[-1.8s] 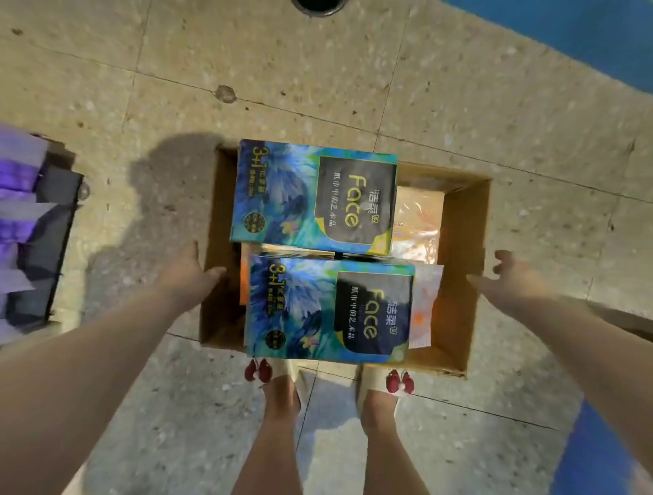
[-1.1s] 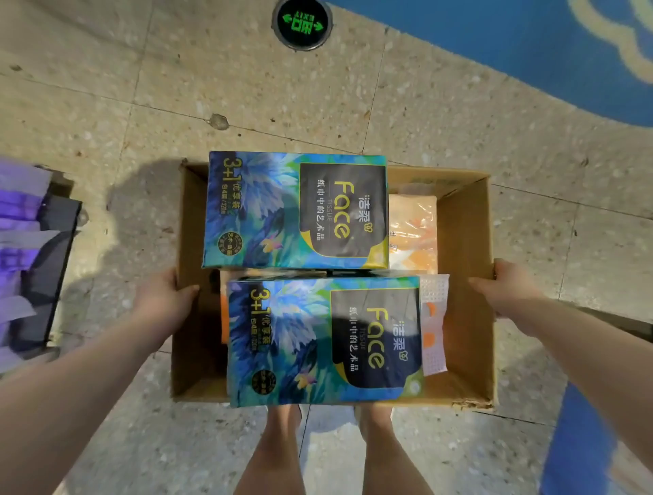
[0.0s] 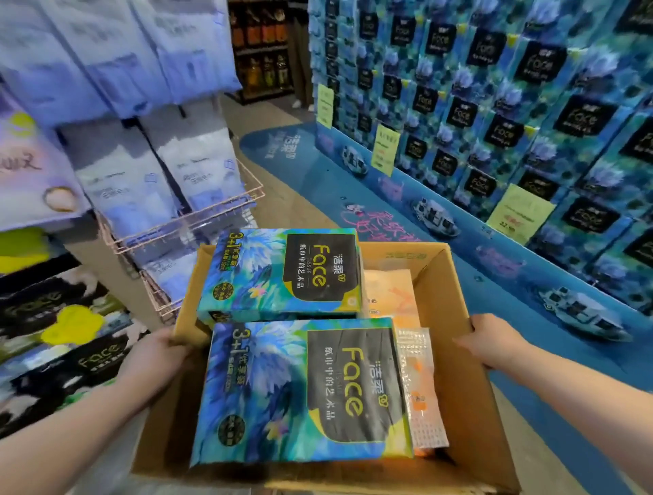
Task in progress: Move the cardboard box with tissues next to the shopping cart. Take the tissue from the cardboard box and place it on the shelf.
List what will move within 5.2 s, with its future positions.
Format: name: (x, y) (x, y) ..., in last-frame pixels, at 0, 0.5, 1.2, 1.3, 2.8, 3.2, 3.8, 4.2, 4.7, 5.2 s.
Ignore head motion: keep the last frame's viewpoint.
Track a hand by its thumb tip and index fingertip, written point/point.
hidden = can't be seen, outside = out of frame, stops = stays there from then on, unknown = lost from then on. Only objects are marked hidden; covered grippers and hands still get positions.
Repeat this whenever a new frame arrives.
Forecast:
cardboard box: (326, 367) (152, 435) outside outside outside outside outside outside stops
blue floral Face tissue pack: (304, 390) outside hidden hidden outside outside outside outside outside hidden
blue floral Face tissue pack: (284, 274) outside hidden hidden outside outside outside outside outside hidden
orange tissue pack: (393, 306) (195, 314) outside outside outside outside outside outside stops
orange tissue pack: (172, 416) outside hidden hidden outside outside outside outside outside hidden
left hand: (191, 344)/(191, 345) outside unknown
right hand: (454, 338)/(462, 343) (284, 321)/(289, 329) outside outside outside outside outside outside outside unknown

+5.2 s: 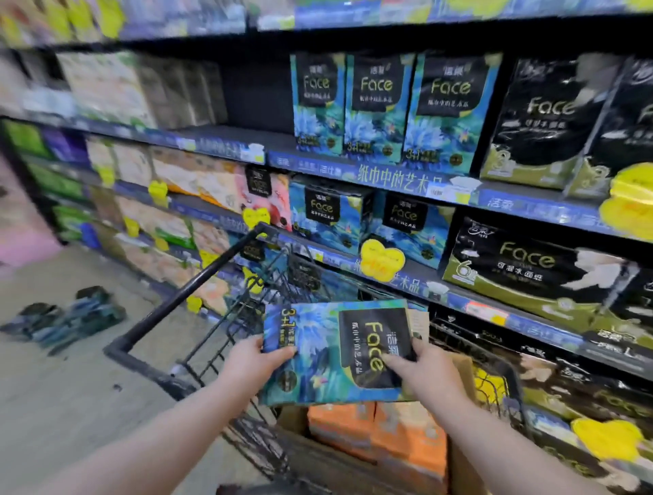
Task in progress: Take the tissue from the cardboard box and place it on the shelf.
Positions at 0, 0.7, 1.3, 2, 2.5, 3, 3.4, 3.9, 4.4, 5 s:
blue floral Face tissue pack: (339, 352) outside outside (93, 125) (173, 98) (207, 99) (225, 111) (227, 110) (229, 113) (248, 97)
left hand: (297, 347)/(285, 349) outside outside (73, 126)/(71, 130) (173, 101)/(171, 107) (214, 99)/(213, 108) (227, 103)/(219, 111) (243, 105)/(245, 105) (241, 105)/(240, 113) (250, 118)/(253, 106)
right hand: (380, 351)/(390, 349) (58, 292)/(80, 286) outside (129, 127)/(140, 129) (202, 101)/(212, 106) (236, 100)/(239, 104) (256, 104)/(274, 111) (243, 105)/(250, 116) (246, 105)/(258, 116) (261, 119)/(281, 96)

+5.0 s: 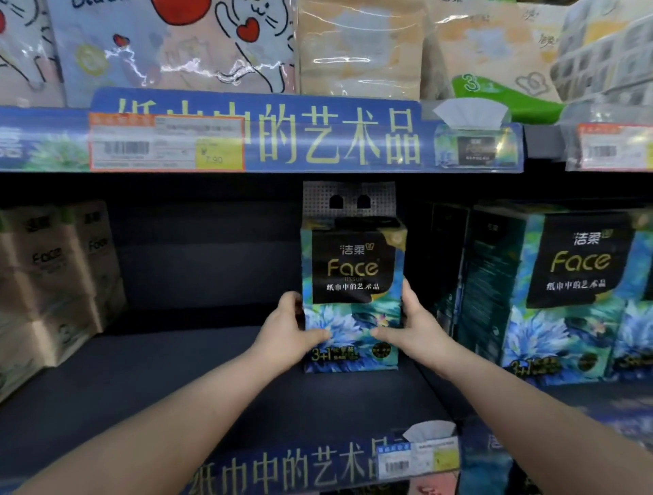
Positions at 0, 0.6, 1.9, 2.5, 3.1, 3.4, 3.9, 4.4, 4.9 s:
blue floral Face tissue pack: (352, 296) (355, 282) (352, 274) stops
left hand: (331, 332)/(308, 299) (329, 309)/(319, 295) (393, 402)/(383, 355) unknown
right hand: (369, 331)/(389, 272) (365, 312)/(391, 264) (427, 426)/(435, 376) unknown

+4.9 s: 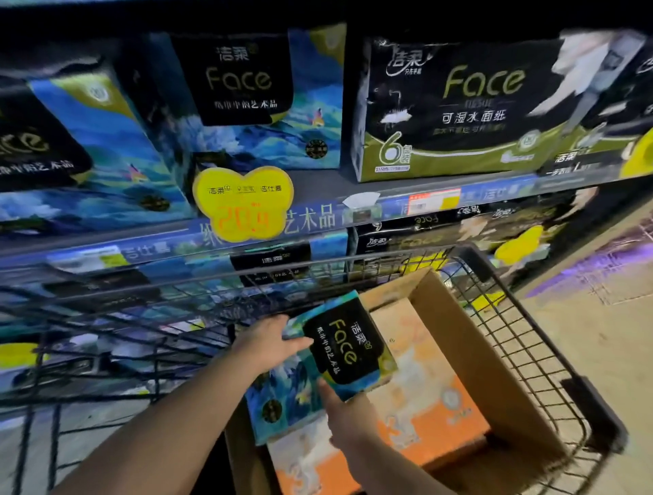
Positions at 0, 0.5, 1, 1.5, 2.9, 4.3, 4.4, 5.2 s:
blue floral Face tissue pack: (316, 365) (311, 356) outside hidden hidden outside outside outside
left hand: (313, 336)/(284, 310) (290, 345)/(269, 349) outside unknown
right hand: (322, 378)/(333, 385) (320, 374)/(349, 342) outside/(24, 298) unknown

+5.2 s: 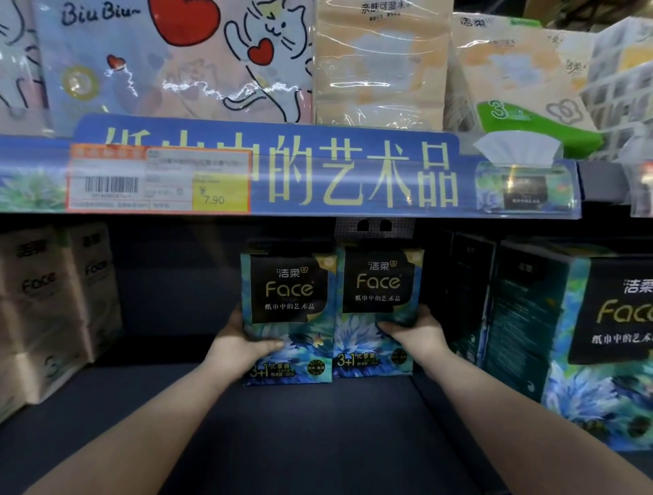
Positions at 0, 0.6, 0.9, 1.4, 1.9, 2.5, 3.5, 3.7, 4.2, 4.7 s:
blue floral Face tissue pack: (377, 309) (397, 313) (398, 316) (417, 312) (422, 311) (429, 310) (438, 325) stops
blue floral Face tissue pack: (289, 314) (305, 314) (305, 316) (327, 314) (332, 313) (331, 314) (330, 307) stops
left hand: (283, 344)/(260, 309) (296, 337)/(273, 304) (296, 339)/(273, 306) (316, 338)/(288, 301) (324, 337)/(295, 301) (326, 338)/(267, 299) outside unknown
right hand: (378, 323)/(405, 306) (411, 321)/(423, 309) (400, 336)/(420, 275) (404, 338)/(409, 287) (408, 327)/(413, 265) (412, 332)/(409, 275) unknown

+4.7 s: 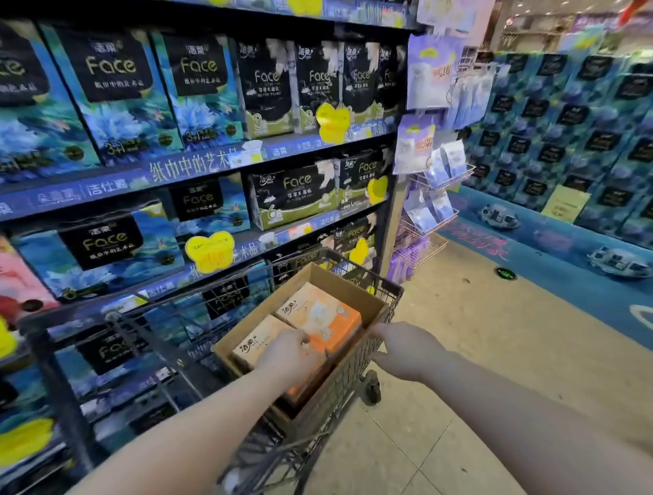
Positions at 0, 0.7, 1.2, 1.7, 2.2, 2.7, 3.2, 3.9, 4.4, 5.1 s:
orange tissue pack: (318, 316) (318, 316) (318, 316) (321, 320) (323, 300) (280, 269) (128, 328) hidden hidden outside
left hand: (320, 346)/(308, 333) (295, 326)/(285, 324) (310, 316)/(301, 321) (316, 321)/(297, 330) (312, 302)/(288, 310) (274, 277)/(262, 285) (91, 368)/(43, 390) unknown
right hand: (370, 350)/(365, 337) (352, 296)/(349, 294) (339, 301)/(337, 296) (325, 311)/(327, 312) (329, 289)/(329, 294) (286, 256)/(288, 260) (151, 285)/(134, 292) unknown

